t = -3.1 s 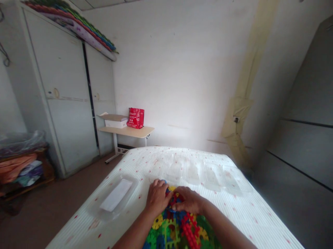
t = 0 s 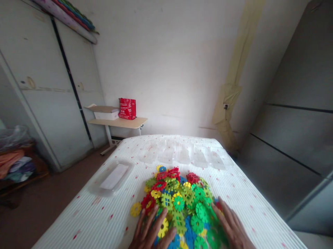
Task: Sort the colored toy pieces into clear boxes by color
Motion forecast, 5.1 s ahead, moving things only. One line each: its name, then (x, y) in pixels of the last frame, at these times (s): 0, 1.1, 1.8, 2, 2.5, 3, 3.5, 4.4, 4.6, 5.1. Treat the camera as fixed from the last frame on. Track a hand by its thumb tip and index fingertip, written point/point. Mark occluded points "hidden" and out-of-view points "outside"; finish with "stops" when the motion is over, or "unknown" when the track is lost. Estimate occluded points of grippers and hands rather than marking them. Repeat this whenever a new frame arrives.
pile of colorful toy pieces: (180, 213) (175, 197) (179, 198) (178, 200) (176, 205) stops
light green square toy piece: hidden hidden hidden hidden hidden (200, 193) (200, 194) (208, 186) (208, 188) (221, 167)
left hand: (161, 247)/(172, 234) (159, 175)/(160, 169) (164, 182)/(168, 176) (157, 180)/(162, 178) (150, 180)/(154, 179) (146, 179)/(151, 181) stops
right hand: outside/(215, 209) (195, 175)/(193, 170) (195, 179)/(190, 173) (200, 181)/(196, 176) (196, 183)/(192, 180) (204, 189)/(201, 189) (205, 201)/(200, 195) (211, 181)/(208, 181) (212, 184)/(209, 182) (225, 166)/(223, 162)

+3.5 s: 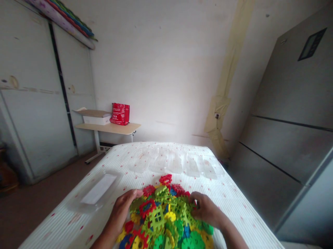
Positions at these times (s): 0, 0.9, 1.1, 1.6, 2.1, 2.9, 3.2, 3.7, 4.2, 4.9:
light green square toy piece: (191, 205) (199, 197) (199, 199) (212, 176) (214, 165) (208, 168) stops
red square toy piece: (148, 208) (148, 208) (148, 208) (148, 208) (148, 208) (148, 208) (148, 208) (148, 208) (148, 208) (136, 209)
left hand: (136, 192)/(141, 193) (136, 192)/(141, 193) (136, 192)/(141, 193) (136, 192)/(141, 193) (136, 191)/(141, 191) (137, 192)/(141, 193) (143, 191)/(146, 188) (149, 191)/(149, 188) (143, 193)/(145, 188) (136, 205)/(141, 200)
right hand: (196, 214)/(191, 207) (203, 192)/(200, 191) (204, 194)/(200, 192) (216, 175)/(214, 171) (215, 165)/(216, 163) (191, 176)/(189, 176) (198, 182)/(196, 183) (197, 185)/(195, 185) stops

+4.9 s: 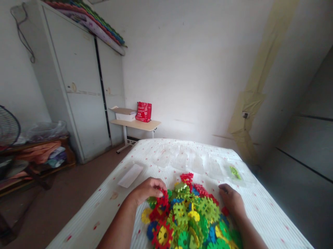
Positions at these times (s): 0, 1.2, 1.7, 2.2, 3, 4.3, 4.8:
red square toy piece: (162, 200) (162, 206) (162, 204) (162, 207) (155, 172) (164, 159) (164, 159)
left hand: (162, 196)/(166, 193) (154, 208)/(166, 200) (156, 209)/(166, 200) (156, 211)/(167, 204) (155, 172)/(156, 164) (160, 187)/(163, 186) outside/(159, 213)
right hand: (222, 190)/(218, 189) (222, 190)/(218, 188) (222, 190)/(219, 188) (222, 190)/(218, 189) (222, 190)/(218, 188) (222, 190)/(218, 188) (231, 198)/(229, 200)

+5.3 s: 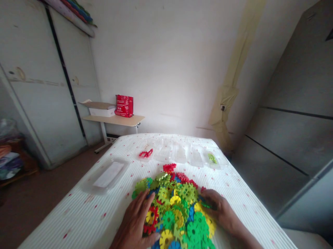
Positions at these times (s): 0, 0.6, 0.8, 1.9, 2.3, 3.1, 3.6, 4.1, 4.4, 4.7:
green snowflake disc: (207, 205) (216, 199) (215, 210) (205, 158) (197, 156) (195, 163) stops
left hand: (151, 230)/(152, 196) (153, 223)/(150, 194) (148, 215)/(149, 194) (145, 209)/(146, 193) (146, 209)/(146, 193) (147, 209)/(149, 196) (170, 205)/(179, 192) (171, 201)/(175, 201) (169, 201)/(174, 195) (168, 204)/(173, 198)
right hand: (204, 209)/(200, 198) (215, 197)/(212, 198) (216, 212)/(213, 211) (206, 159)/(204, 156) (199, 156)/(197, 154) (211, 184)/(208, 183) (209, 185)/(206, 185) stops

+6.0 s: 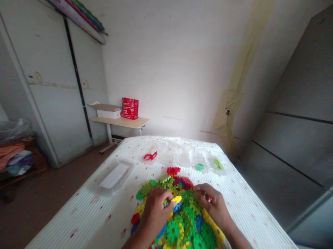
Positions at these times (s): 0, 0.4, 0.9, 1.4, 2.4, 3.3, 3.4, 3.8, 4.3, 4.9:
yellow snowflake disc: (176, 200) (174, 197) (187, 158) (183, 161) stops
blue snowflake disc: (177, 207) (177, 207) (177, 207) (176, 203) (173, 196) (172, 153) (166, 161) stops
left hand: (170, 201)/(171, 204) (167, 200)/(169, 203) (157, 194)/(161, 195) (175, 204)/(175, 198) (167, 199)/(170, 198) (151, 189)/(154, 187) (151, 190)/(155, 188) (152, 193)/(157, 191) (164, 202)/(168, 189) (162, 204)/(170, 197)
right hand: (199, 194)/(195, 191) (177, 199)/(174, 200) (189, 157)/(189, 159) (198, 175)/(195, 174) (185, 196)/(182, 192) (174, 157)/(174, 152) (174, 158)/(175, 152) (195, 169)/(193, 168) (211, 186)/(209, 185) (209, 188)/(207, 189)

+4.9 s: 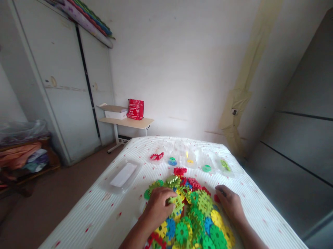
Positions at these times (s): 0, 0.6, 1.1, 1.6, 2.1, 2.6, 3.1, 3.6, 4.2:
green snowflake disc: (172, 159) (172, 159) (171, 159) (173, 157) (209, 160) (211, 167) stops
left hand: (171, 204)/(178, 197) (163, 186)/(167, 184) (152, 179)/(155, 180) (154, 181)/(155, 181) (156, 181)/(157, 182) (151, 184)/(156, 182) (156, 193)/(157, 183) (155, 183)/(158, 186) (172, 199)/(174, 196)
right hand: (217, 190)/(215, 190) (196, 159)/(193, 158) (171, 158)/(171, 156) (171, 155)/(172, 153) (210, 154)/(209, 154) (224, 183)/(222, 181) (220, 189)/(217, 188) stops

